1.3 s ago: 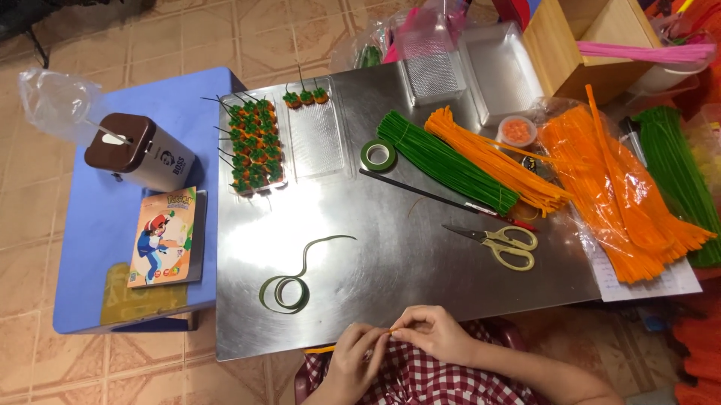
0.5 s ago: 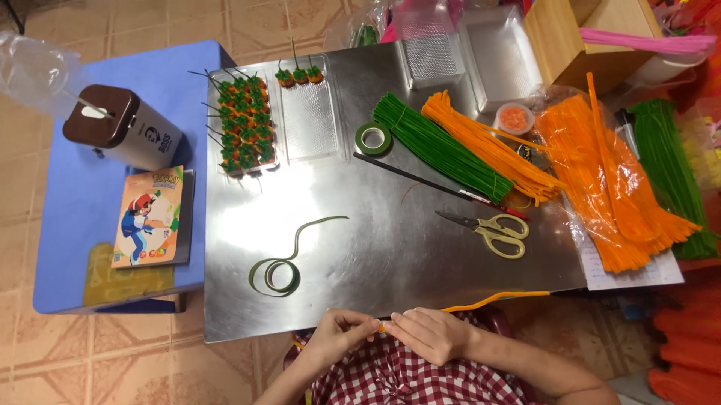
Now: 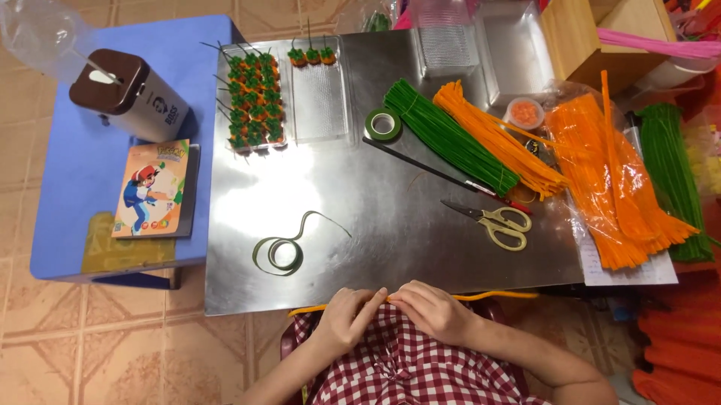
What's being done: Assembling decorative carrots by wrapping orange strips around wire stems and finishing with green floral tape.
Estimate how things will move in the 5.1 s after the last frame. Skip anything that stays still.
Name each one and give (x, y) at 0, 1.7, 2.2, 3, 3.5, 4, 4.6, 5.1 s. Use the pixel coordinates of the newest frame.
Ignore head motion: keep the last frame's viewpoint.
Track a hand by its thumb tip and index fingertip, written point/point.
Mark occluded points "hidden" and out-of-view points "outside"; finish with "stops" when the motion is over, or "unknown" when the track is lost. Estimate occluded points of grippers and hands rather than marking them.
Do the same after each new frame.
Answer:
orange pipe cleaner: (394, 299) (425, 297) (463, 294) (472, 303) (417, 280) (432, 277) (491, 266) (498, 262)
left hand: (380, 302)/(390, 297) (344, 301)/(329, 313) (384, 297)/(373, 305) (407, 303)/(417, 299) (393, 288)/(377, 297) (421, 281)/(403, 288) (432, 168)/(437, 157) (418, 173)/(418, 171)
right hand: (395, 305)/(393, 295) (556, 301)/(558, 280) unknown

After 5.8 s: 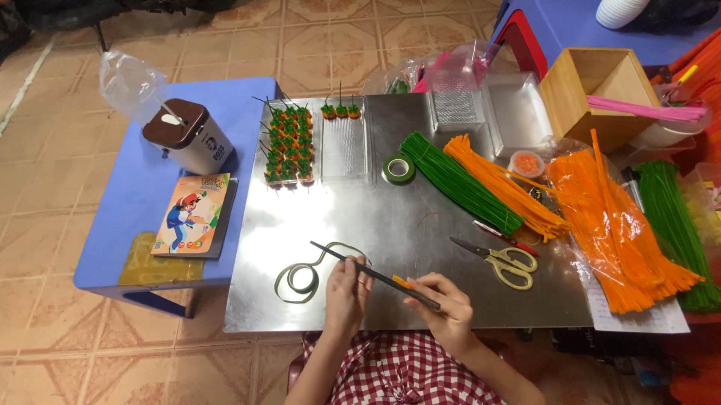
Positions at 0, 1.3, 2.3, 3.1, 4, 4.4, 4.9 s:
orange pipe cleaner: (407, 286) (403, 309) (395, 320) (398, 322) (409, 345) (403, 335) (399, 330)
long dark stick: (375, 275) (357, 319) (349, 331) (353, 334) (352, 345) (362, 340) (378, 327)
left hand: (352, 259)/(366, 264) (390, 311)/(399, 297) (393, 331)/(389, 320) (393, 336)/(397, 307) (396, 346)/(398, 337) (391, 346)/(400, 327) (396, 339)/(399, 320)
right hand: (408, 302)/(410, 283) (407, 295)/(401, 299) (395, 311)/(389, 306) (415, 330)/(404, 316) (415, 358)/(420, 349) (403, 340)/(414, 326) (405, 333)/(423, 318)

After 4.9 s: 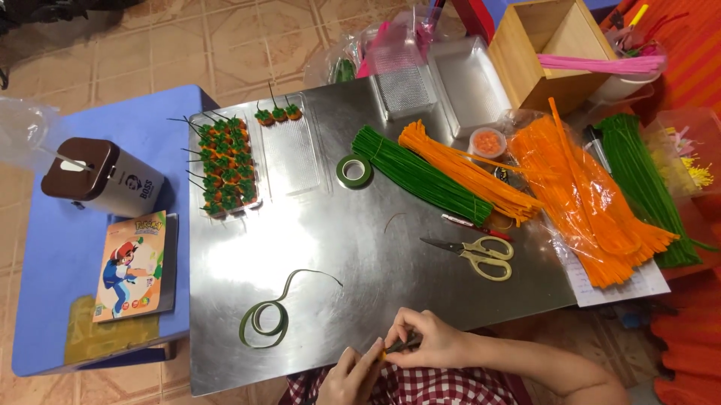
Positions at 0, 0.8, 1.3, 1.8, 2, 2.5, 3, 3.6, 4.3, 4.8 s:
orange pipe cleaner: (383, 356) (408, 346) (410, 347) (386, 332) (376, 329) (377, 342) (403, 345) (367, 347) (377, 344) (330, 309)
long dark stick: (358, 364) (384, 346) (393, 346) (342, 332) (320, 342) (305, 365) (295, 356) (311, 339) (315, 345) (307, 319)
left hand: (383, 361)/(381, 344) (380, 350)/(379, 333) (381, 353)/(382, 338) (358, 332)/(353, 316) (344, 321)/(341, 311) (348, 339)/(340, 316) (317, 336)/(324, 311) (332, 337)/(322, 306) (343, 331)/(341, 319) (314, 311)/(316, 301)
right hand: (389, 359)/(405, 340) (406, 115)/(407, 113) (401, 121)/(405, 117) (374, 169)/(370, 162) (361, 283)/(347, 269) (355, 336)/(353, 332) (331, 324)/(330, 321) (352, 315)/(341, 307) (352, 325)/(349, 322) (333, 312)/(335, 302)

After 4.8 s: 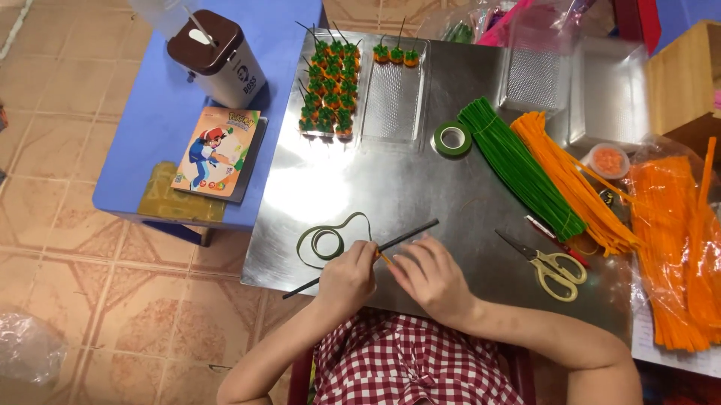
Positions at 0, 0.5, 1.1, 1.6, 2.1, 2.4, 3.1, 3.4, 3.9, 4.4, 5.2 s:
orange pipe cleaner: (386, 259) (392, 255) (444, 298) (373, 266) (400, 293) (387, 283) (431, 297) (413, 289) (429, 312) (435, 311) (433, 318)
long dark stick: (360, 259) (375, 258) (366, 279) (362, 268) (387, 295) (377, 285) (375, 284) (374, 295) (388, 293) (386, 292) (367, 306)
left hand: (370, 254)/(374, 246) (384, 257)/(382, 253) (375, 283)/(361, 250) (371, 269)/(376, 253) (392, 299)/(396, 292) (384, 288)/(385, 279) (388, 286)/(386, 283) (397, 291)/(390, 297) (409, 296)/(403, 293) (406, 303)/(411, 290) (403, 301)/(416, 292)
right hand: (390, 262)/(397, 254) (414, 264)/(404, 259) (389, 271)/(379, 265) (378, 269)/(379, 267) (398, 287)/(396, 285) (398, 284)/(403, 287) (451, 292)/(446, 285) (423, 302)/(418, 291) (435, 307)/(434, 301) (442, 316)/(436, 304) (420, 305)/(454, 297)

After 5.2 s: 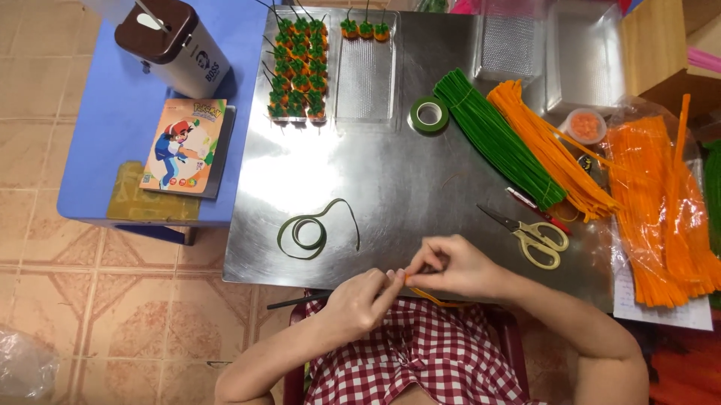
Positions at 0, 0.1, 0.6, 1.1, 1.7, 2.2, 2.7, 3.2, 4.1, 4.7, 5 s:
orange pipe cleaner: (421, 294) (417, 291) (407, 280) (381, 241) (359, 262) (346, 251) (364, 274) (359, 263) (364, 271) (364, 244) (365, 246)
long dark stick: (355, 288) (355, 286) (350, 274) (344, 250) (341, 273) (329, 270) (321, 280) (342, 278) (346, 281) (331, 267) (319, 266)
left hand: (392, 279)/(403, 269) (391, 277)/(396, 265) (381, 259)/(380, 243) (367, 237)/(368, 232) (353, 267)/(360, 260) (348, 253)/(352, 240) (342, 275)/(358, 271) (359, 268)/(347, 231) (368, 283)/(367, 273) (360, 251)/(361, 237) (351, 253)/(356, 244)
right hand: (408, 282)/(441, 270) (402, 274)/(436, 255) (409, 221)/(391, 225) (394, 255)/(389, 249) (368, 258)/(359, 250) (350, 256)/(350, 260) (374, 266)/(372, 267) (363, 268)/(362, 268) (373, 267)/(372, 267) (360, 251)/(363, 243) (379, 258)/(378, 255)

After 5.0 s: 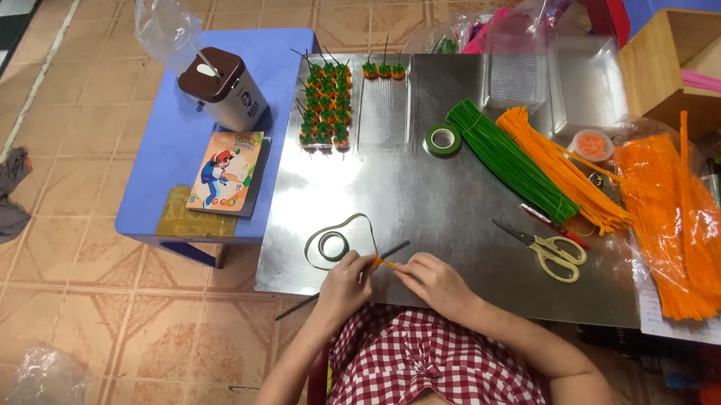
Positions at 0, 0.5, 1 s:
orange pipe cleaner: (385, 263) (380, 281) (381, 267)
left hand: (373, 269)/(377, 261) (380, 289)/(382, 283) (368, 281)/(378, 261)
right hand: (398, 274)/(398, 272) (383, 279)/(381, 281) (396, 276)/(391, 266)

